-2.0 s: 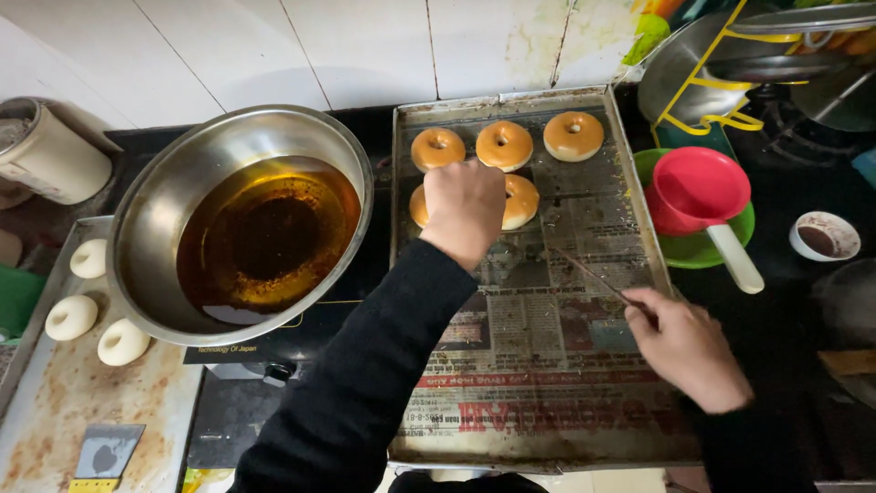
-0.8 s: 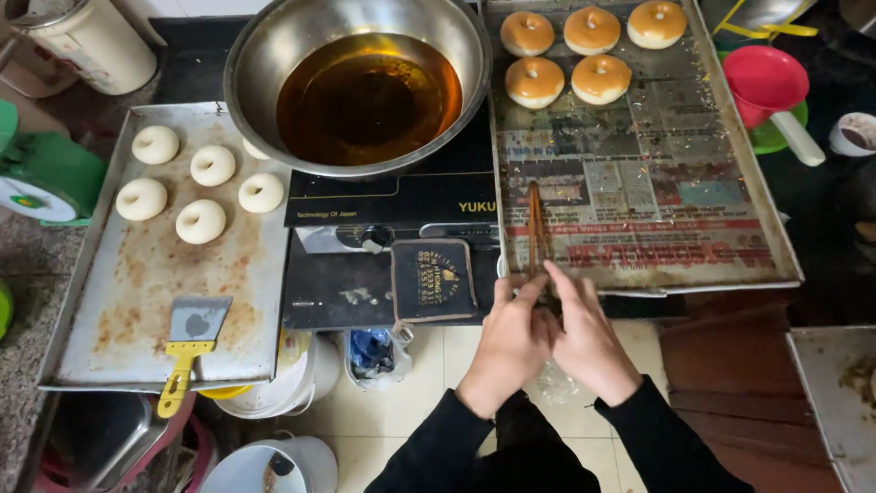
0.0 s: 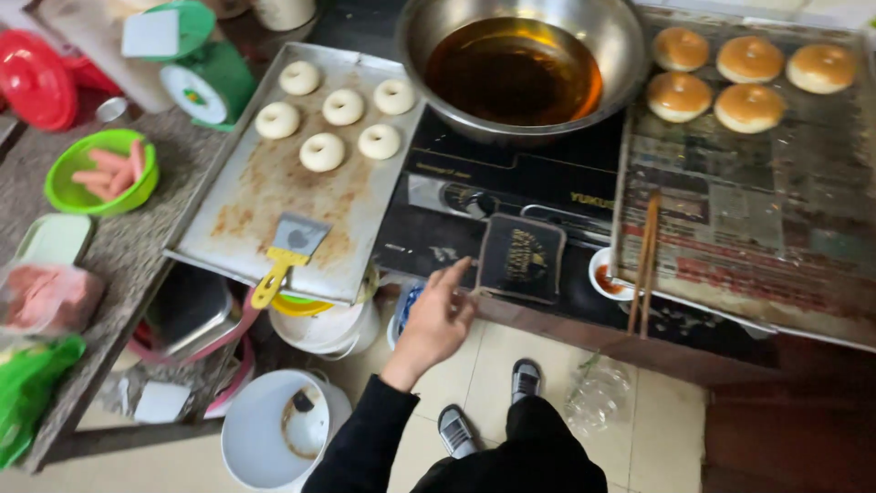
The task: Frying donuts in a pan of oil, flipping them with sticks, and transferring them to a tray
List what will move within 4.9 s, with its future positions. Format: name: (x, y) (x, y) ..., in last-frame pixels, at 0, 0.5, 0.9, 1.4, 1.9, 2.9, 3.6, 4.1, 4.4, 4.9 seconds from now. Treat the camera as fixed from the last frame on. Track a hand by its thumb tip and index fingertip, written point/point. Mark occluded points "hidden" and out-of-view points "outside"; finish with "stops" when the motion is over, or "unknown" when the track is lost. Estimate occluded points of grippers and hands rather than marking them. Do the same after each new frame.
yellow-handled metal scraper: (287, 255) (287, 255) (287, 255) (295, 259) (280, 223) (284, 195) (292, 189) (276, 188) (282, 189) (293, 195)
pale dough donut: (322, 152) (322, 152) (322, 152) (322, 152) (322, 152) (327, 155) (327, 139) (271, 36) outside (503, 8)
left hand: (473, 307)/(471, 259) (357, 294)/(343, 264) (315, 273)/(296, 254) (300, 290)/(274, 264) (270, 258)/(263, 231) (273, 214)/(268, 199) (282, 212)/(277, 194) (269, 212)/(261, 195) (273, 211)/(268, 197) (289, 217)/(278, 203)

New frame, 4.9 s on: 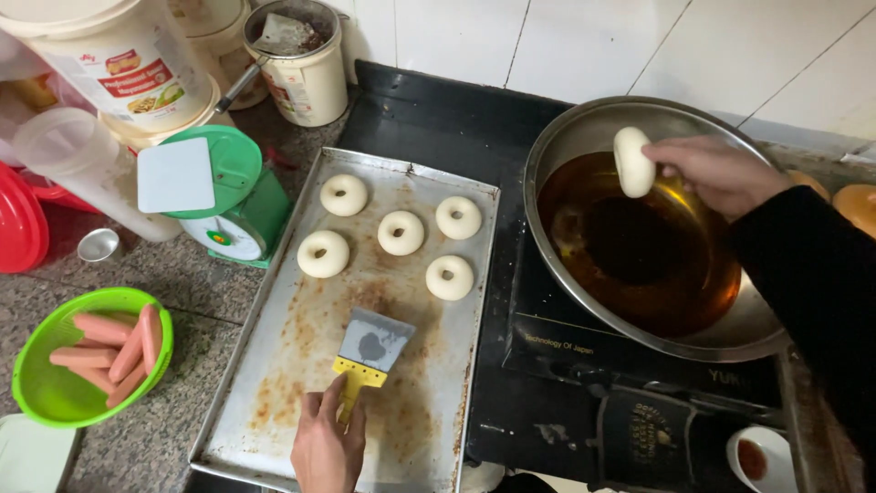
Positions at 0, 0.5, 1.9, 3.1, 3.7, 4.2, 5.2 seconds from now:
yellow-handled metal scraper: (363, 366) (392, 352) (115, 272) (111, 261) (115, 274) (184, 306) (455, 301)
pale dough donut: (634, 162) (620, 184) (630, 173) stops
pale dough donut: (323, 253) (323, 253) (323, 253) (325, 252) (323, 221) (423, 181) (668, 221)
left hand: (363, 401)/(343, 376) (366, 405)/(345, 379) (307, 361)/(290, 338) (300, 338)/(284, 320) (302, 357)/(287, 334) (336, 372)/(324, 341) (368, 385)/(351, 358)
right hand: (644, 155)/(644, 163) (616, 199)/(626, 178) (337, 250)/(341, 237) (327, 273)/(329, 250) (322, 225)/(332, 226) (436, 198)/(435, 175) (665, 223)/(681, 231)

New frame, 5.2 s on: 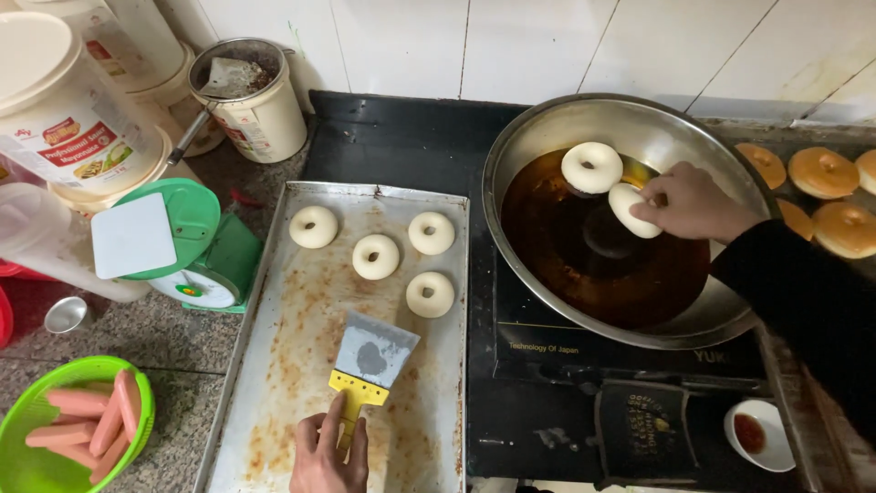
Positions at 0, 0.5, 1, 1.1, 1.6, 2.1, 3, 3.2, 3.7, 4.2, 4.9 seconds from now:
yellow-handled metal scraper: (363, 379) (368, 379) (364, 379) (365, 378) (386, 366) (393, 359) (405, 342) (403, 350) (391, 365) (399, 377) (389, 385)
pale dough donut: (430, 293) (430, 293) (430, 293) (430, 293) (430, 293) (431, 291) (434, 287) (435, 277) (401, 248) (580, 191) (549, 201)
left hand: (361, 417)/(340, 393) (365, 415)/(345, 392) (362, 416)/(342, 391) (361, 419)/(344, 390) (378, 406)/(367, 377) (366, 395)/(374, 366) (377, 376)/(389, 350) (372, 389)/(384, 355) (376, 407)/(372, 374) (390, 418)/(377, 385) (385, 426)/(369, 396)
right hand: (633, 211)/(650, 217) (636, 224)/(643, 211) (635, 195)/(656, 183) (615, 189)/(637, 172) (400, 345)/(411, 325) (426, 318)/(432, 295) (429, 306)/(442, 291) (430, 295)/(442, 280) (405, 278)/(412, 248) (578, 186)/(599, 206) (551, 214)/(552, 199)

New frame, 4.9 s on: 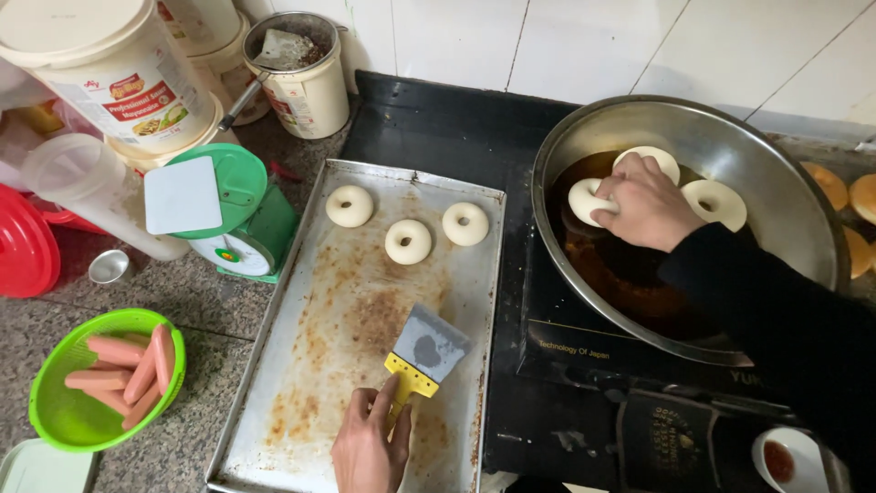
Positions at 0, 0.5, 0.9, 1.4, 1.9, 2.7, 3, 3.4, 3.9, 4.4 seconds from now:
yellow-handled metal scraper: (415, 368) (405, 364) (371, 320) (369, 309) (367, 303) (385, 291) (378, 301) (384, 317) (397, 348) (397, 362)
pale dough donut: (408, 241) (408, 241) (408, 241) (408, 240) (411, 242) (411, 233) (415, 220) (408, 192) (656, 204) (707, 256)
left hand: (407, 408)/(394, 377) (397, 404)/(386, 371) (367, 352)/(354, 327) (359, 341)/(351, 316) (358, 335)/(349, 311) (378, 327)/(372, 304) (366, 333)/(359, 307) (377, 352)/(367, 326) (390, 388)/(378, 354) (385, 400)/(377, 366)
right hand: (594, 215)/(596, 200) (583, 191)/(602, 175) (432, 234)/(442, 212) (408, 263)/(413, 245) (405, 268)/(414, 247) (406, 251)/(418, 234) (409, 228)/(424, 224) (416, 203)/(421, 195) (662, 193)/(663, 211) (709, 253)/(722, 268)

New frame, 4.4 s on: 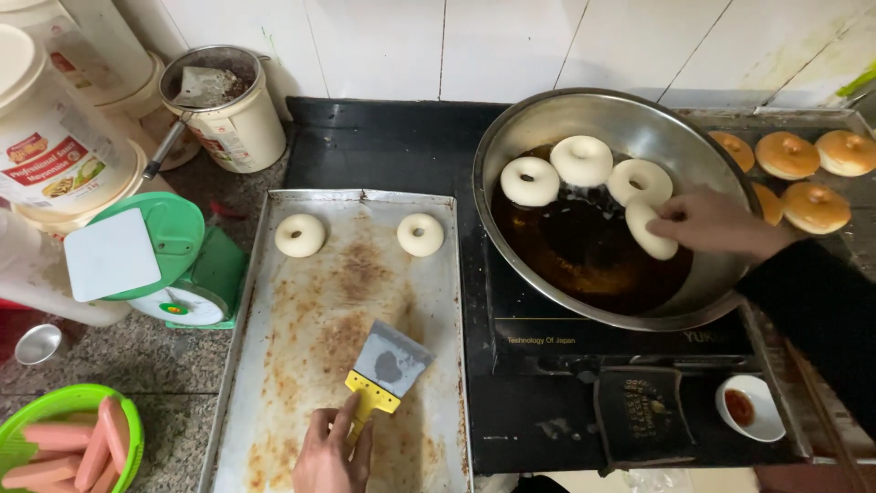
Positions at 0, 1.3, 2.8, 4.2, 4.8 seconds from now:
yellow-handled metal scraper: (376, 385) (342, 369) (285, 308) (323, 334) (359, 361)
pale dough donut: (650, 229) (658, 252) stops
pale dough donut: (300, 236) (300, 236) (304, 235) (326, 197) (597, 206)
left hand: (369, 425)/(356, 393) (336, 408)/(321, 380) (289, 335)/(269, 318) (323, 372)/(307, 346) (359, 401)/(339, 373)
right hand: (651, 226)/(664, 237) (598, 187)/(615, 181) (314, 259)/(315, 235) (345, 206)/(345, 187) (600, 193)/(608, 216)

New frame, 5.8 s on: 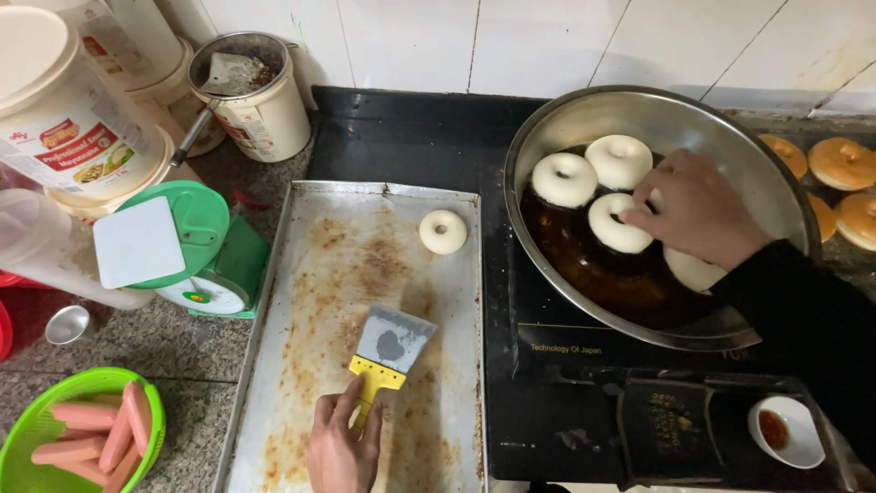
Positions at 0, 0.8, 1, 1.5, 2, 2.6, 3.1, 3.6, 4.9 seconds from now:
yellow-handled metal scraper: (381, 366) (389, 292) (392, 288) (393, 280) (391, 282) (384, 300) (392, 335) (403, 355) (412, 375)
pale dough donut: (442, 231) (442, 231) (443, 226) (447, 230) (446, 227) (429, 221) (520, 192) (611, 226) (604, 265)
left hand: (379, 404)/(360, 376) (383, 327)/(374, 303) (384, 320)/(377, 297) (384, 309)/(380, 287) (382, 312)/(378, 290) (376, 328)/(368, 306) (386, 374)/(373, 343) (392, 400)/(381, 365) (402, 415)/(390, 381)
right hand: (624, 217)/(638, 209) (418, 259)/(429, 246) (432, 251)/(445, 234) (437, 255)/(452, 238) (439, 249)/(452, 233) (429, 230)/(442, 220) (534, 214)/(532, 202) (605, 229)/(633, 244) (605, 262)/(611, 255)

